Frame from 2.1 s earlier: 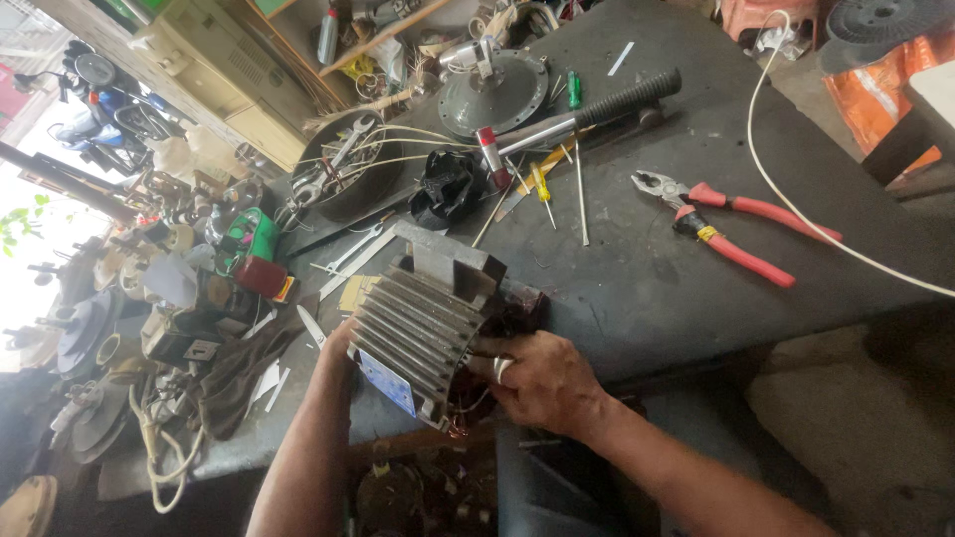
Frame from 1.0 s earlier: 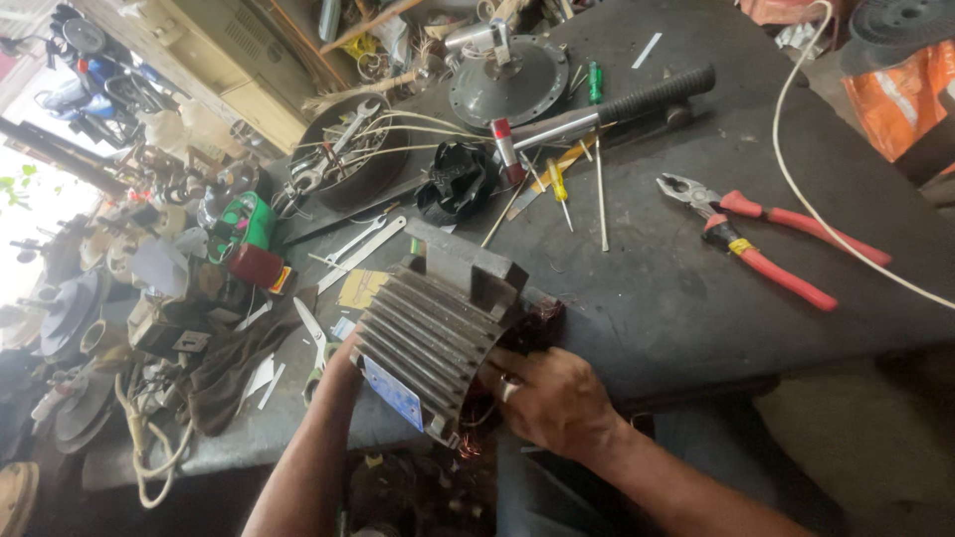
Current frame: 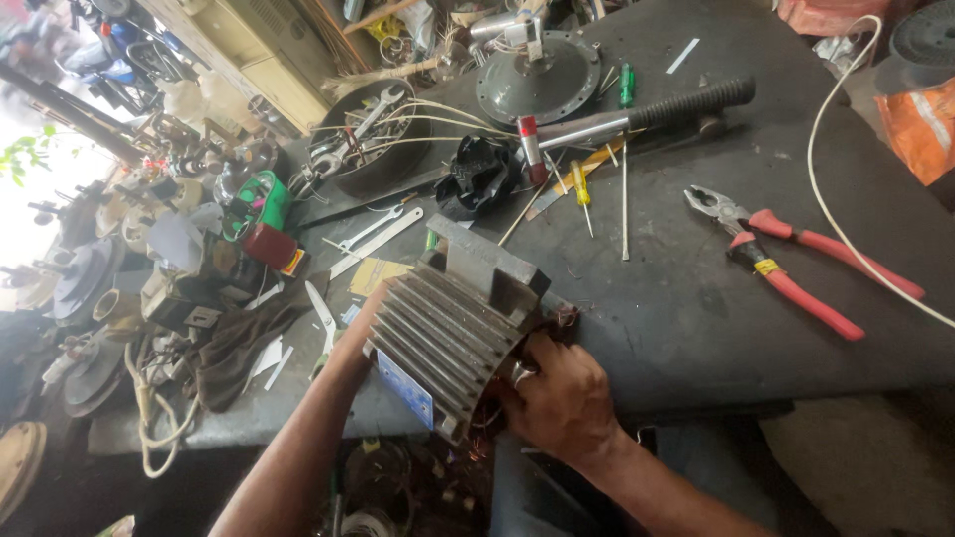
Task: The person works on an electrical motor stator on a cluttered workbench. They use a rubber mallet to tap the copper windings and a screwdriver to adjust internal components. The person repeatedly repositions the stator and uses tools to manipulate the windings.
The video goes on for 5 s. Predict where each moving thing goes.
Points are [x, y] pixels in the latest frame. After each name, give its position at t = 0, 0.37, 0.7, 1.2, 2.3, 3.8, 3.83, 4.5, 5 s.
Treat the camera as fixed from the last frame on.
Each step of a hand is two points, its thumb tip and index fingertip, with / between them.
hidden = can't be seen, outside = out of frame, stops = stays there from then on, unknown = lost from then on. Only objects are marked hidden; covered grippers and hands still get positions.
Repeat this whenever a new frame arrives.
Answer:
finned motor stator with blue label: [455, 328] [451, 330] [449, 328] [443, 317] [446, 334] [450, 323] [446, 322] [413, 333] [413, 333]
green-handled scissors: [327, 325] [327, 325] [327, 325] [327, 325] [327, 325] [327, 325] [327, 325] [327, 325] [414, 393]
left hand: [415, 297]/[427, 288] [408, 294]/[421, 289] [394, 294]/[407, 314] [393, 301]/[405, 300] [402, 293]/[415, 293] [425, 293]/[434, 286] [416, 295]/[421, 284] [291, 489]/[290, 487] [291, 371]/[280, 359]
right hand: [496, 381]/[501, 364] [493, 384]/[496, 360] [500, 393]/[493, 362] [508, 383]/[513, 373] [513, 396]/[496, 382] [512, 397]/[495, 373] [518, 399]/[501, 376] [295, 448]/[279, 403] [417, 457]/[419, 445]

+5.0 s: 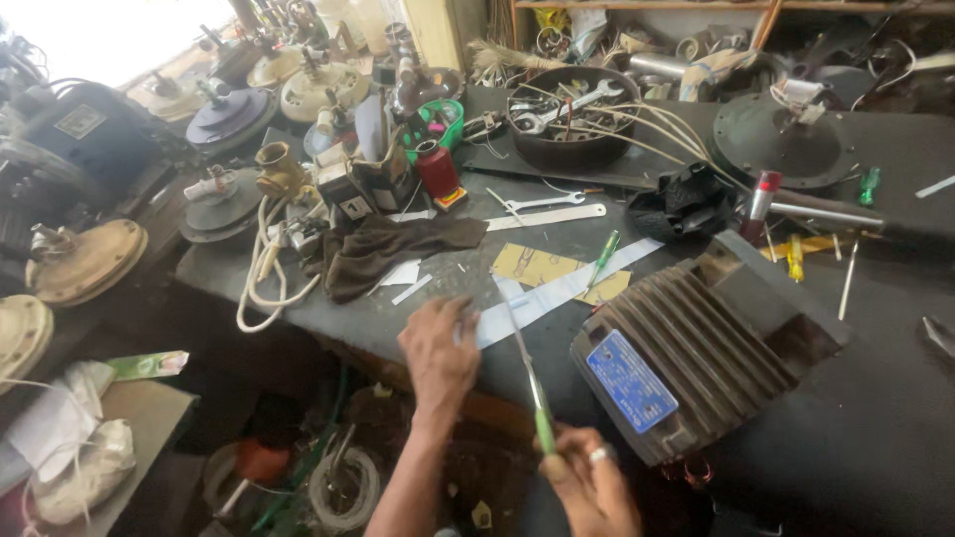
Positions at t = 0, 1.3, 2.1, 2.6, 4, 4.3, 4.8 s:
green-handled scissors: [536, 391] [529, 421] [521, 403] [520, 402] [476, 399] [459, 318] [522, 275]
small pale blue insulation paper piece: [509, 286] [504, 305] [505, 303] [500, 300] [413, 344] [391, 356] [552, 515]
left hand: [475, 316]/[467, 298] [497, 318]/[492, 303] [500, 316]/[493, 303] [492, 308]/[484, 293] [412, 342]/[415, 331] [390, 355]/[392, 339] [580, 513]/[563, 465]
right hand: [557, 465]/[556, 453] [511, 461]/[517, 449] [508, 432]/[507, 420] [500, 421]/[511, 424] [485, 431]/[494, 414] [490, 364]/[496, 359] outside/[586, 501]

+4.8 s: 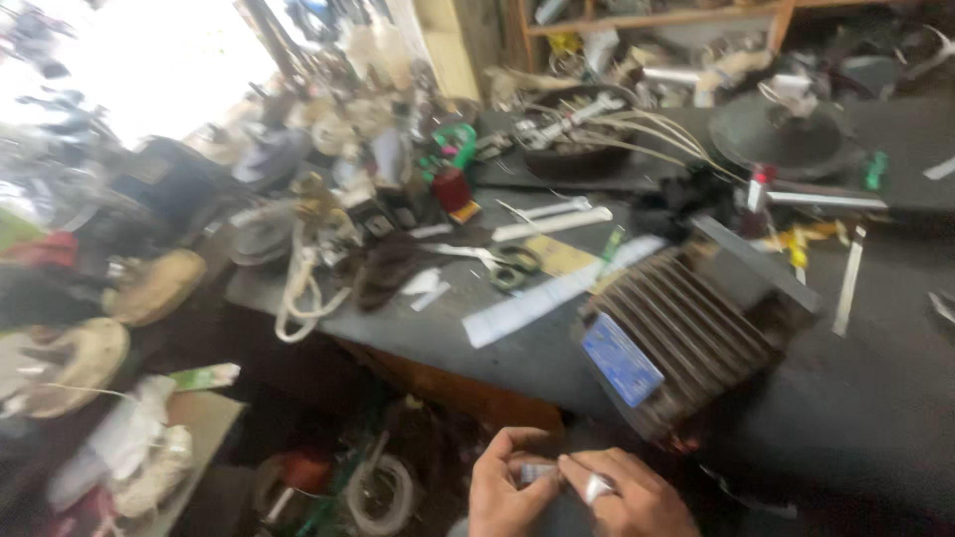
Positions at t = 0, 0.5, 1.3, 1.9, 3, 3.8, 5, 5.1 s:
finned motor stator with blue label: [689, 331] [689, 331] [655, 308] [649, 311] [637, 310] stops
left hand: [563, 469]/[548, 429] outside/[763, 536] [720, 474]/[643, 378] [676, 419]/[665, 393] [574, 282]/[577, 284] [569, 279]/[576, 287] stops
right hand: [585, 494]/[566, 456] outside [704, 379]/[709, 369] [667, 370]/[681, 374] [697, 378]/[692, 376] [702, 381]/[703, 378] [683, 371]/[692, 378] [687, 377]/[687, 380]

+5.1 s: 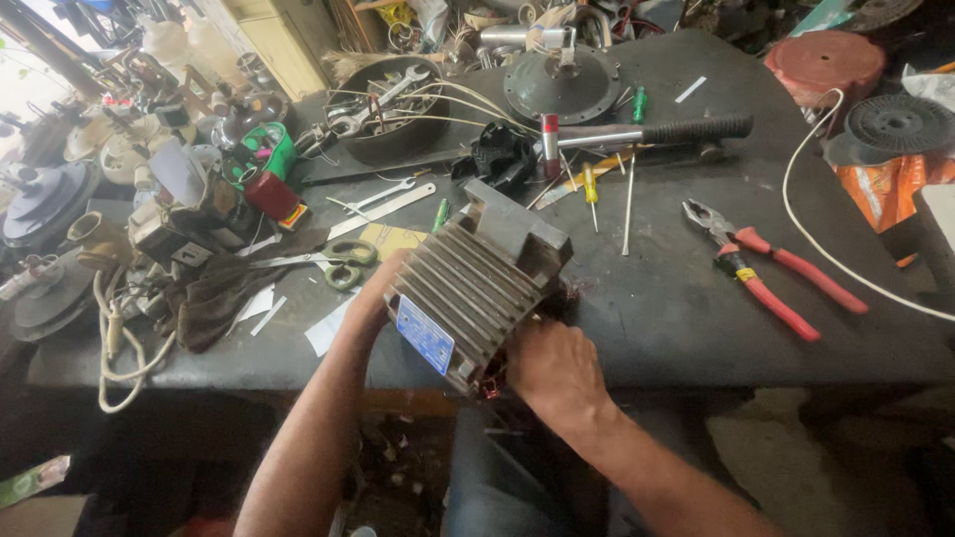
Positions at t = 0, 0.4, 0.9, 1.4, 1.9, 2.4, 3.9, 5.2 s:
left hand: [429, 267]/[436, 274] [424, 270]/[427, 276] [426, 275]/[431, 278] [431, 278]/[441, 274] [422, 272]/[431, 274] [422, 257]/[436, 260] [400, 241]/[420, 248] [419, 269]/[428, 267]
right hand: [523, 339]/[526, 341] [516, 331]/[526, 336] [512, 340]/[518, 331] [518, 344]/[528, 348] [534, 356]/[527, 334] [550, 361]/[537, 345] [539, 326]/[533, 329] [539, 341]/[533, 346]

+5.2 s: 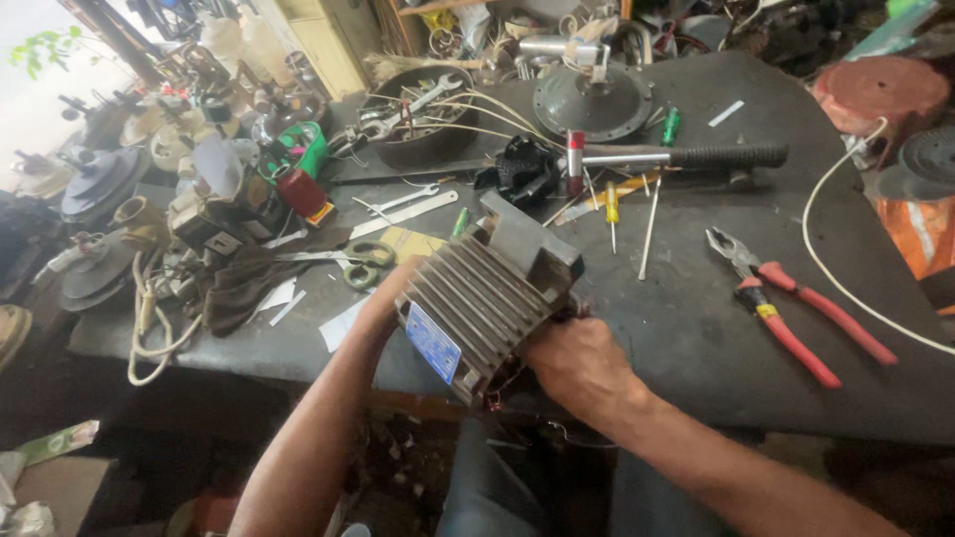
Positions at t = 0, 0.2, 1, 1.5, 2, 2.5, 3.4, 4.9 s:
finned motor stator with blue label: [485, 298] [485, 297] [471, 286] [488, 292] [489, 290] [489, 286] [475, 271] [475, 281]
red-handled pliers: [785, 303] [785, 303] [785, 303] [785, 303] [785, 303] [769, 286] [550, 348] hidden
left hand: [437, 273]/[446, 271] [438, 268]/[440, 269] [422, 241]/[440, 242] [442, 274]/[450, 271] [437, 265]/[438, 273] [430, 264]/[443, 270] [420, 247]/[438, 249] [428, 256]/[445, 253]
right hand: [548, 352]/[542, 356] [547, 346]/[534, 344] [537, 324]/[555, 337] [540, 329]/[534, 333] [529, 340]/[531, 338] [750, 335]/[787, 304] [564, 384]/[546, 351] [556, 359]/[566, 350]

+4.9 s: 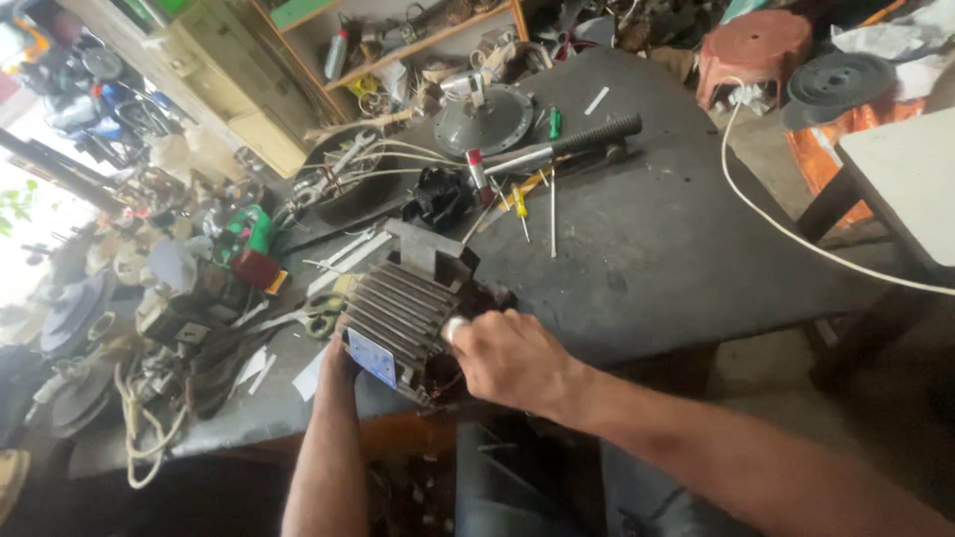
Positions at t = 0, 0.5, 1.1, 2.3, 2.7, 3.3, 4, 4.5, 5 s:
finned motor stator with blue label: [410, 313] [402, 315] [393, 331] [426, 261] [352, 277] [388, 278] [399, 270] stops
red-handled pliers: hidden [638, 261] [623, 259] [599, 250] stops
left hand: [359, 301]/[377, 295] [307, 288]/[333, 278] [440, 333]/[451, 289] [480, 290]/[474, 277] [380, 330]/[341, 280] [400, 362]/[398, 343] [431, 361]/[415, 335] [442, 362]/[425, 335] [437, 346]/[429, 327]
right hand: [460, 349]/[467, 339] [651, 290]/[644, 254] [631, 314]/[640, 291] [492, 359]/[506, 297] [424, 327]/[410, 267] [460, 329]/[439, 268] [442, 343]/[427, 324] [473, 334]/[462, 329] [467, 336]/[450, 324]

